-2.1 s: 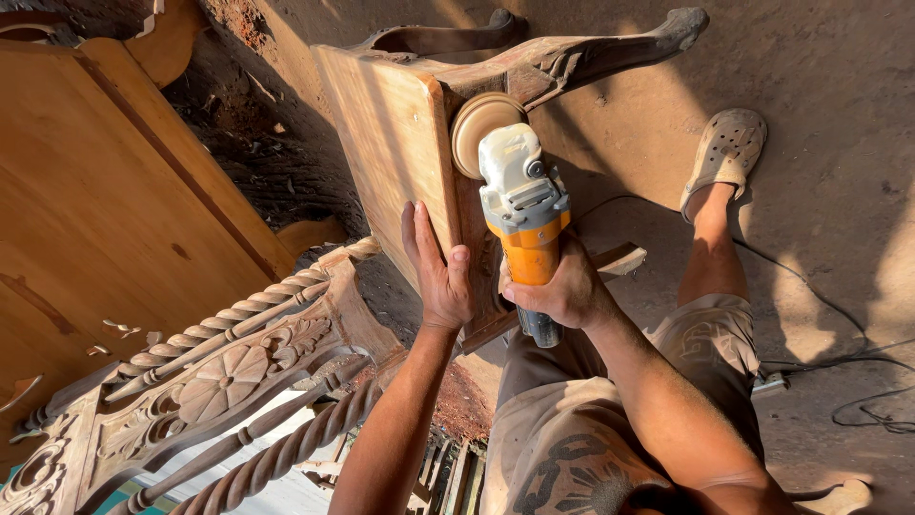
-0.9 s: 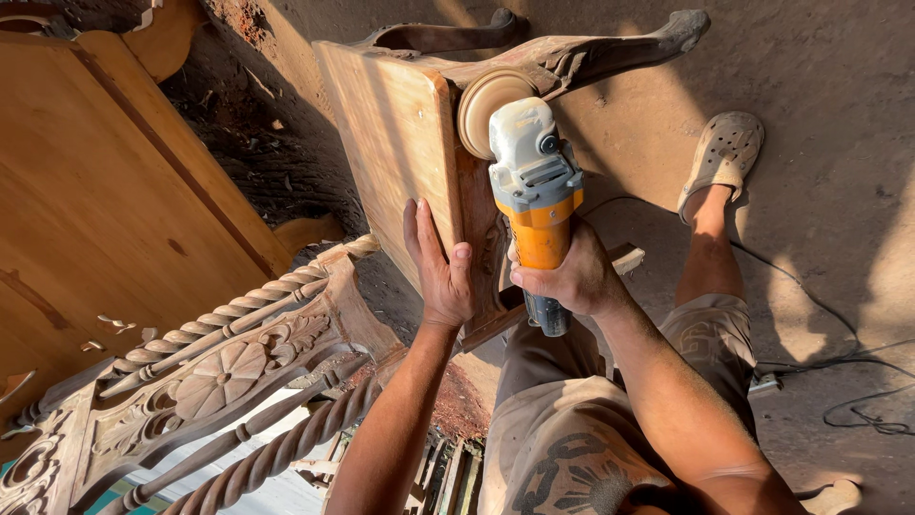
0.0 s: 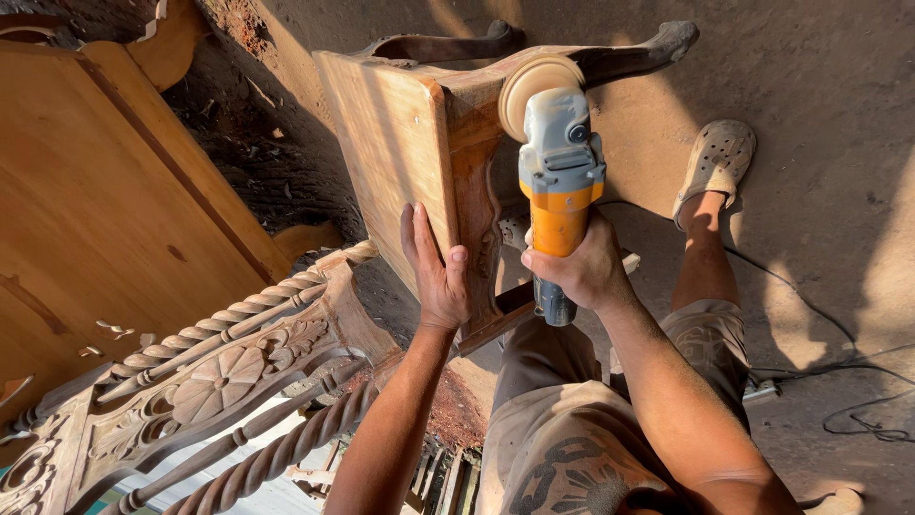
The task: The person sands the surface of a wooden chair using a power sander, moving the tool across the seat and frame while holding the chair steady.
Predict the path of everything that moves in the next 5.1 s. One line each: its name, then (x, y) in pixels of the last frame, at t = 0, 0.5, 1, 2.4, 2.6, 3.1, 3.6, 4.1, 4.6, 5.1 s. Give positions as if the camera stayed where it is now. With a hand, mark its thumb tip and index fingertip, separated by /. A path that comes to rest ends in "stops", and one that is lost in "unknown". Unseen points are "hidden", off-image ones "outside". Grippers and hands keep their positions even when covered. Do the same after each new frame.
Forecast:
right hand: (528, 257)/(536, 230) (507, 277)/(507, 251) (518, 268)/(520, 243) (507, 275)/(507, 248) (505, 272)/(504, 243) (529, 248)/(540, 218) (509, 268)/(511, 236) (520, 272)/(519, 246) (529, 252)/(538, 227) (503, 271)/(505, 242)

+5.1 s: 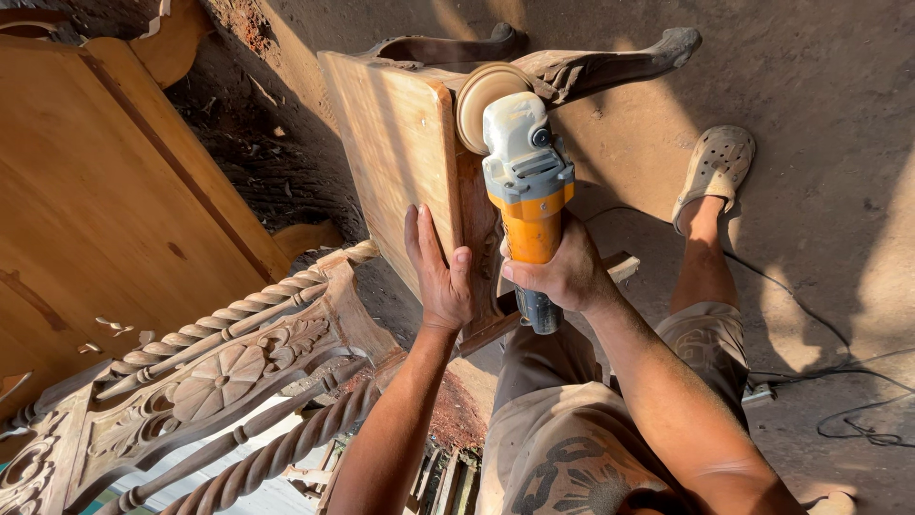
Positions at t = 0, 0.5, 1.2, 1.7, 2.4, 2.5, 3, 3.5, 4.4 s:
right hand: (508, 272)/(509, 242) (531, 240)/(543, 210) (516, 262)/(520, 232) (527, 261)/(530, 233) (526, 242)/(531, 218) (532, 239)/(541, 211) (509, 260)/(511, 232) (524, 252)/(526, 221) (515, 249)/(519, 220)

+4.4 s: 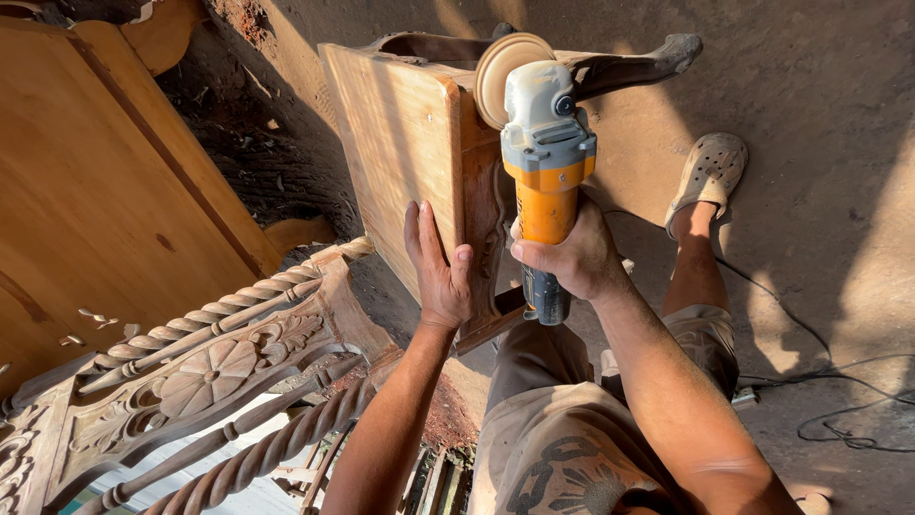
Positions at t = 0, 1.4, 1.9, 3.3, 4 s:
right hand: (518, 251)/(521, 222) (538, 237)/(553, 203) (513, 264)/(514, 236) (532, 246)/(544, 216) (517, 268)/(520, 239)

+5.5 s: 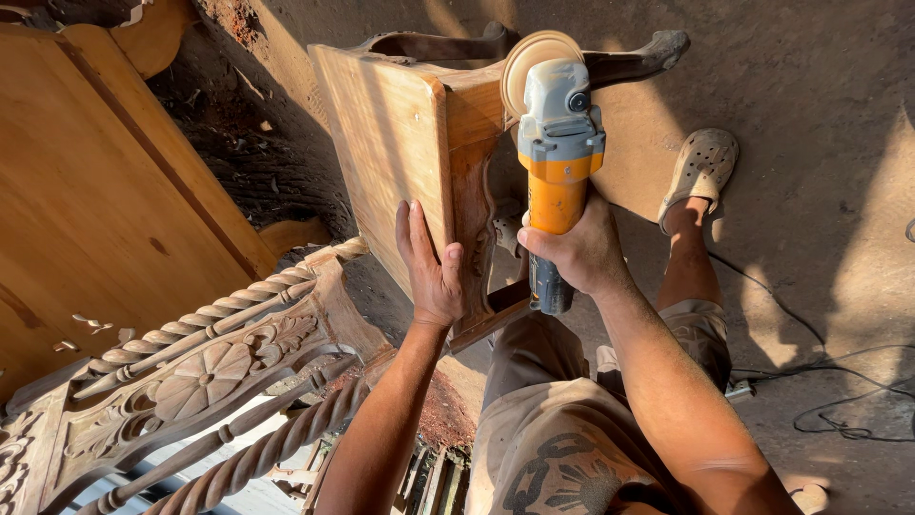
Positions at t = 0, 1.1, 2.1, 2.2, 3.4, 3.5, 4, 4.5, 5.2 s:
right hand: (522, 239)/(531, 212) (511, 244)/(515, 212) (500, 267)/(502, 242) (501, 264)/(502, 239) (502, 275)/(502, 255) (510, 265)/(511, 239) (499, 260)/(498, 237) (501, 253)/(502, 223) (586, 253)/(588, 230)

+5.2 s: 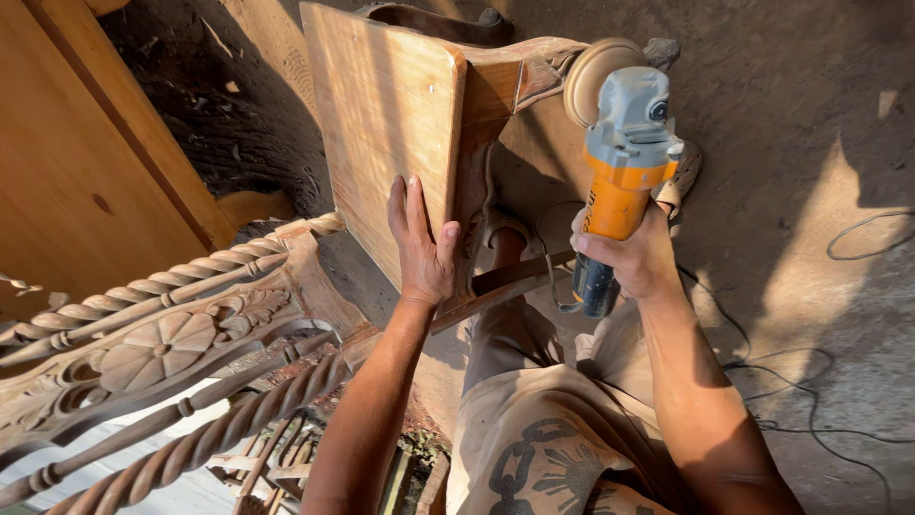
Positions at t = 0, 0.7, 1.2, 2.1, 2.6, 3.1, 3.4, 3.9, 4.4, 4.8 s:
left hand: (455, 222)/(410, 180) (448, 204)/(398, 188) (425, 203)/(404, 199) (421, 226)/(413, 233) (424, 230)/(413, 233) (426, 229)/(418, 233) (425, 227)/(420, 234) (425, 228)/(420, 235) (425, 228)/(419, 233) (427, 232)/(423, 240)
right hand: (583, 241)/(584, 220) (773, 273)/(765, 231) (728, 272)/(715, 222) (714, 152)/(675, 101) (704, 156)/(678, 103) (707, 157)/(680, 103) (707, 169)/(669, 112) (701, 173)/(658, 116) (709, 173)/(669, 118) (702, 181)/(653, 124)

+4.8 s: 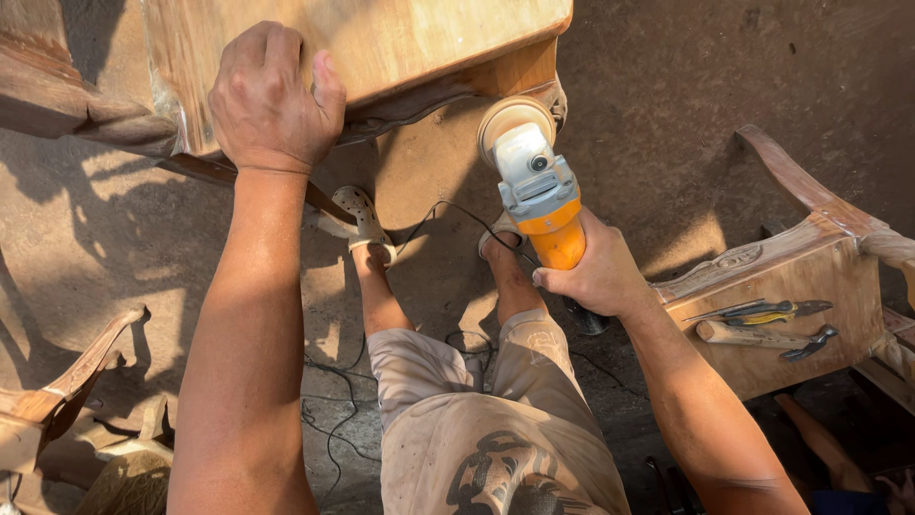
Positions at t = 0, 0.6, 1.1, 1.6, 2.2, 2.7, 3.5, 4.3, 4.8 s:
right hand: (536, 274)/(548, 215) (541, 270)/(555, 217) (545, 271)/(560, 215) (541, 271)/(555, 213) (535, 275)/(543, 217) (562, 261)/(577, 215) (536, 266)/(550, 215) (548, 257)/(566, 212) (551, 258)/(565, 223)

